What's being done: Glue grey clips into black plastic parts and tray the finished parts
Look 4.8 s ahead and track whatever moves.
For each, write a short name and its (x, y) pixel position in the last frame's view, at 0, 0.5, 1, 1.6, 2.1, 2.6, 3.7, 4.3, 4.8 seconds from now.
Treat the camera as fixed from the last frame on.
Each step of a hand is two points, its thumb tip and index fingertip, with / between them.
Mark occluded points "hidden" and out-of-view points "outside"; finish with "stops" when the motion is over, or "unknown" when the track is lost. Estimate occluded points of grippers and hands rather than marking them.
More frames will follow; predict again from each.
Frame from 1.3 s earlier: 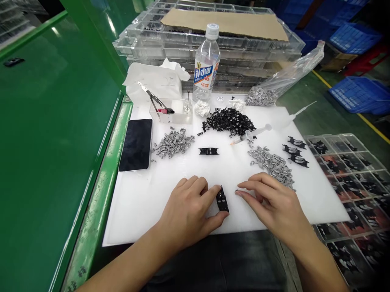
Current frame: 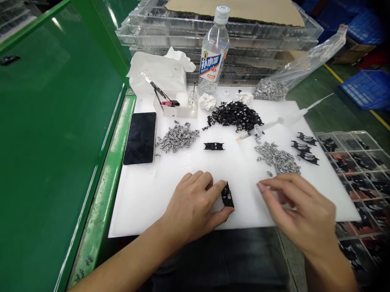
small grey clip: hidden hidden (261, 178) (251, 189) (230, 199) (225, 197) (228, 194) stops
left hand: (230, 208)/(224, 185) (229, 205)/(224, 185) (229, 206)/(225, 184) (229, 207)/(224, 184) (231, 207)/(225, 185) (230, 207)/(225, 186) (217, 204)/(235, 179) (218, 201)/(230, 192) (218, 200)/(230, 189)
right hand: (262, 190)/(259, 185) (272, 178)/(268, 173) (267, 184)/(260, 177) (257, 192)/(254, 188) (240, 204)/(235, 200) (235, 203)/(228, 197) (245, 200)/(240, 176) (242, 198)/(229, 187) (242, 198)/(230, 187)

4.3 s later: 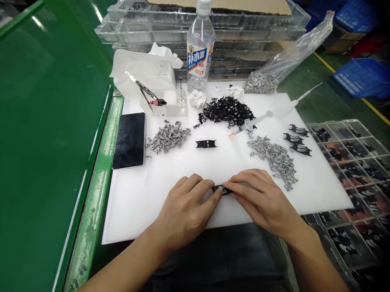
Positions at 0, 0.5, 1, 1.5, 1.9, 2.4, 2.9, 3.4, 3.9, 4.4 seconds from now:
black plastic part: (222, 190) (222, 190) (222, 190) (223, 188) (224, 189) (227, 190) (242, 184) (299, 133) (290, 132) (290, 132)
small grey clip: (224, 191) (224, 191) (224, 192) (222, 187) (222, 188) (225, 190) (243, 185) hidden hidden hidden
left hand: (212, 199)/(224, 190) (212, 199)/(224, 187) (213, 197)/(223, 187) (212, 199)/(225, 190) (215, 200)/(223, 193) (210, 201)/(223, 190) (214, 199)/(222, 181) (211, 186)/(212, 162) (210, 187)/(209, 174) (216, 198)/(222, 184)
right hand: (237, 194)/(223, 185) (237, 194)/(224, 184) (236, 194)/(224, 184) (241, 196)/(226, 189) (241, 197)/(227, 190) (242, 197)/(240, 195) (265, 192)/(266, 188) (316, 135)/(313, 133) (227, 171)/(220, 150) (261, 159)/(255, 153)

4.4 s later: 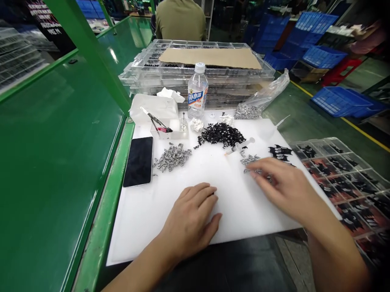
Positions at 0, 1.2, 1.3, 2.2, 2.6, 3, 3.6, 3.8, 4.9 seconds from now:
black plastic part: hidden (211, 201) (211, 200) (214, 202) (210, 204) (207, 203) (221, 214) (227, 216) (204, 187)
white glue bottle with long nozzle: (270, 133) (270, 133) (270, 133) (270, 133) (270, 133) (270, 133) (270, 133) (270, 133) (266, 162)
small black clip: hidden (234, 197) (235, 194) (226, 202) (220, 202) hidden hidden hidden hidden
left hand: (216, 213)/(220, 199) (210, 207)/(214, 193) (210, 206)/(213, 193) (210, 206)/(213, 199) (212, 206)/(212, 199) (212, 207)/(213, 199) (214, 216)/(229, 205) (216, 219)/(231, 210) (208, 193)/(211, 193)
right hand: (251, 176)/(246, 170) (238, 201)/(232, 190) (237, 199)/(233, 192) (231, 207)/(223, 198) (225, 208)/(217, 200) (219, 204)/(215, 203) (231, 212)/(223, 207) (230, 217)/(225, 212) (258, 165)/(251, 152)

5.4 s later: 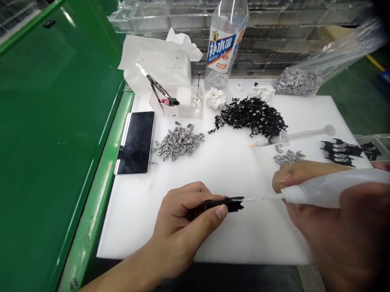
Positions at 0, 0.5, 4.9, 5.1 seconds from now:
white glue bottle with long nozzle: (332, 189) (321, 191) (344, 116) (344, 116)
left hand: (227, 209)/(232, 210) (229, 210)/(234, 210) (228, 209)/(227, 218) (227, 213)/(225, 221)
right hand: (362, 185)/(296, 190) (314, 180)/(282, 186) unknown

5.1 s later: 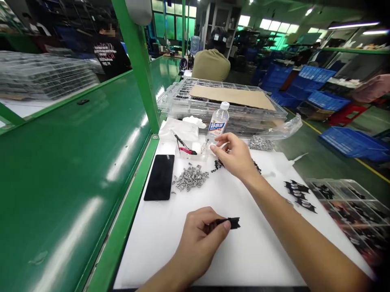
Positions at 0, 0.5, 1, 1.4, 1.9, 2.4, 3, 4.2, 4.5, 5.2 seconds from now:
black plastic part: (228, 223) (229, 223) (230, 223) (232, 223) (227, 216) (226, 216) (228, 221) (244, 247) (243, 246) (244, 244)
clear syringe with orange tip: (263, 177) (263, 177) (263, 177) (263, 177) (263, 177) (263, 177) (263, 177) (284, 214) (286, 220) (281, 229)
thin metal needle tool: hidden (207, 146) (265, 209) (262, 216) (261, 231) (261, 230) (210, 137) (205, 147) stops
left hand: (232, 223)/(232, 235) (232, 223)/(234, 233) (231, 222)/(232, 235) (232, 222)/(234, 232) (223, 214)/(219, 235) (225, 213)/(218, 233) (230, 220)/(231, 228) (254, 280)/(244, 231) (243, 260)/(242, 233) (246, 257)/(241, 233)
right hand: (212, 150)/(215, 147) (207, 138)/(208, 143) (278, 205)/(284, 210) (267, 212)/(270, 216) (268, 229)/(272, 226) (268, 230)/(272, 227) (210, 132)/(213, 134) (275, 219)/(275, 214) (278, 223)/(274, 219) (320, 224)/(298, 252)

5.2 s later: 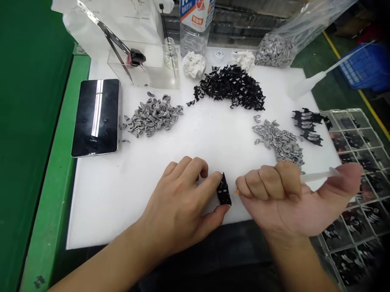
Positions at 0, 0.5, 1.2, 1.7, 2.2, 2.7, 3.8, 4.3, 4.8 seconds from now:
clear syringe with orange tip: (296, 180) (297, 184) (300, 185) (301, 185) (303, 187) (305, 189) (311, 198) stops
right hand: (373, 164)/(297, 197) (367, 184)/(298, 201) (381, 173)/(299, 202) (380, 174)/(299, 203) (378, 177)/(299, 204) outside/(303, 207) outside/(306, 216) outside/(306, 219) outside/(307, 220)

